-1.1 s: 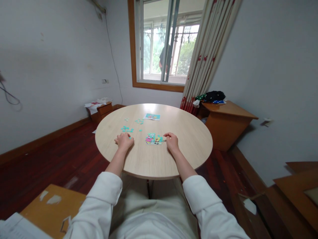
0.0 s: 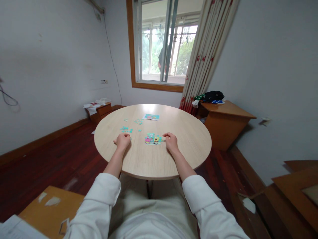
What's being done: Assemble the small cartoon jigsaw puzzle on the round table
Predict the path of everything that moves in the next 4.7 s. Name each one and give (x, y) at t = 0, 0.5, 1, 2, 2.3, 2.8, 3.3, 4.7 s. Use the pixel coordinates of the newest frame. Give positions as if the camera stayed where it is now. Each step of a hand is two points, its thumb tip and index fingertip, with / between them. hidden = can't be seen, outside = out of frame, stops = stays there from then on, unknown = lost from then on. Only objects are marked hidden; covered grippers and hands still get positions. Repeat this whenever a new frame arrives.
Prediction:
left hand: (128, 137)/(130, 137) (128, 137)/(130, 137) (132, 141)/(130, 139) (133, 138)/(130, 138) (134, 135)/(132, 135) (137, 139)/(135, 136) stops

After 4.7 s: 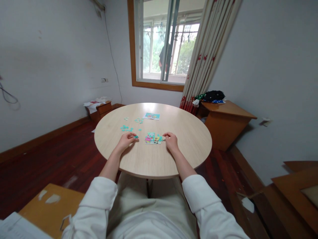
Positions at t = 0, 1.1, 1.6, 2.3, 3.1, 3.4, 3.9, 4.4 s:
teal jigsaw piece: (136, 137) (144, 136) (155, 138) (166, 133) (164, 134) stops
left hand: (138, 138)/(136, 136) (147, 136)/(145, 136) (155, 139)/(154, 137) (154, 138)/(154, 138) (156, 145)/(159, 143) (154, 143)/(157, 142) stops
right hand: (167, 137)/(163, 137) (166, 136)/(162, 136) (157, 138)/(155, 137) (166, 133)/(164, 131) (165, 133)/(164, 132) stops

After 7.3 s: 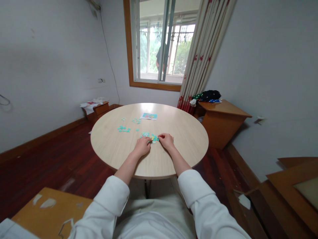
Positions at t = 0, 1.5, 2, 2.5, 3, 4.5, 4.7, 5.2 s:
left hand: (149, 143)/(153, 141) (149, 143)/(153, 141) (149, 143)/(153, 141) (145, 139)/(147, 138) (139, 138)/(142, 137) (135, 135)/(138, 133) (133, 135)/(135, 133) (132, 136)/(134, 133)
right hand: (159, 137)/(158, 137) (163, 135)/(161, 135) (162, 138)/(158, 140) (163, 137)/(159, 139) (164, 138)/(160, 139) (172, 137)/(169, 138) (170, 138)/(169, 137) (167, 139)/(170, 138)

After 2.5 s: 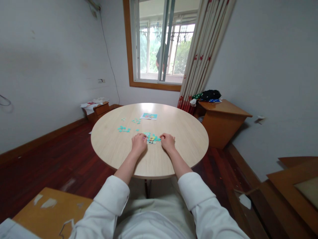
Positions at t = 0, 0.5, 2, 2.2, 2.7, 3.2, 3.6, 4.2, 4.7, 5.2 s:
small pale blue jigsaw piece: hidden hidden (169, 139) (169, 139) (171, 139) (171, 138) (173, 133) stops
left hand: (145, 139)/(147, 138) (139, 139)/(142, 137) (135, 135)/(138, 133) (133, 135)/(135, 133) (132, 136)/(134, 133) (133, 136)/(135, 133) stops
right hand: (163, 137)/(159, 139) (164, 138)/(160, 139) (172, 137)/(169, 138) (170, 138)/(169, 137) (167, 139)/(171, 138) (168, 139)/(170, 139) (172, 132)/(172, 137) (172, 132)/(170, 132) stops

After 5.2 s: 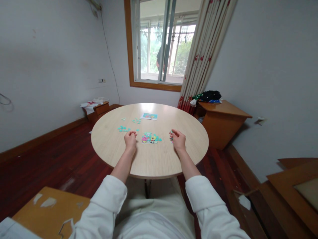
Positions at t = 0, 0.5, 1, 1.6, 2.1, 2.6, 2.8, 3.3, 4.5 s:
small pale blue jigsaw piece: (171, 132) (170, 132) (169, 132) (169, 132) (161, 135) stops
left hand: (134, 135)/(135, 133) (134, 135)/(135, 133) (134, 135)/(136, 133) (134, 134)/(136, 133) (152, 141)/(158, 137) (152, 145)/(158, 138) (153, 146)/(158, 138) (154, 144)/(159, 139) (155, 146)/(161, 141)
right hand: (171, 132)/(171, 130) (170, 132)/(170, 129) (168, 133)/(169, 131) (169, 133)/(169, 130) (163, 137)/(161, 134) (162, 138)/(160, 136) (161, 139)/(160, 136) (160, 140)/(161, 138) (161, 137)/(164, 137)

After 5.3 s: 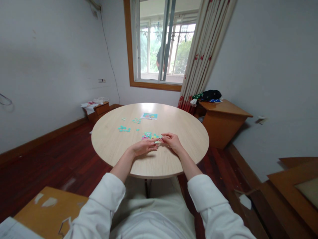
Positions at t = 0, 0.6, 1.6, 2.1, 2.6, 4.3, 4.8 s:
left hand: (155, 144)/(160, 140) (154, 144)/(160, 140) (151, 137)/(154, 136) (137, 136)/(139, 135) (141, 139)/(142, 139) (135, 135)/(137, 134) (129, 133)/(130, 131)
right hand: (161, 137)/(162, 135) (160, 139)/(161, 138) (162, 136)/(162, 134) (161, 136)/(161, 134) (161, 136)/(160, 134) (162, 135)/(161, 134) (172, 130)/(172, 131)

